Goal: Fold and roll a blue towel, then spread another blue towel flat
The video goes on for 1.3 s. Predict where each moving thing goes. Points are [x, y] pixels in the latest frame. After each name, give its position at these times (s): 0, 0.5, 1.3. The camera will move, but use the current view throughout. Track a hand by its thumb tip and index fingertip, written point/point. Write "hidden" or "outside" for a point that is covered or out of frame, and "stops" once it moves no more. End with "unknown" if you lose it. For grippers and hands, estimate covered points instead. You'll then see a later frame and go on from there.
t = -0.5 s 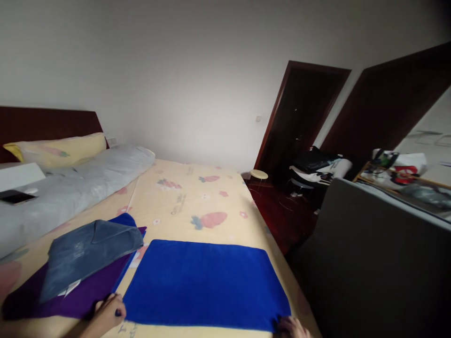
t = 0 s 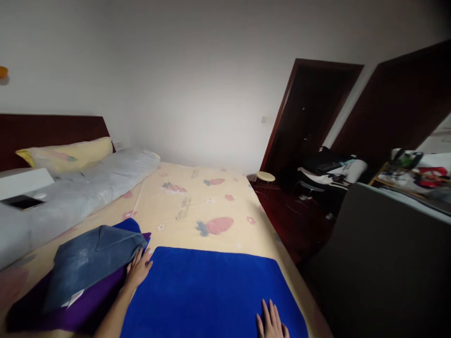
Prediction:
pile of gray, purple and blue towels: [86, 269] [96, 259] [109, 247]
right hand: [258, 314]/[263, 298] [260, 314]/[264, 300] [267, 272]/[270, 262]

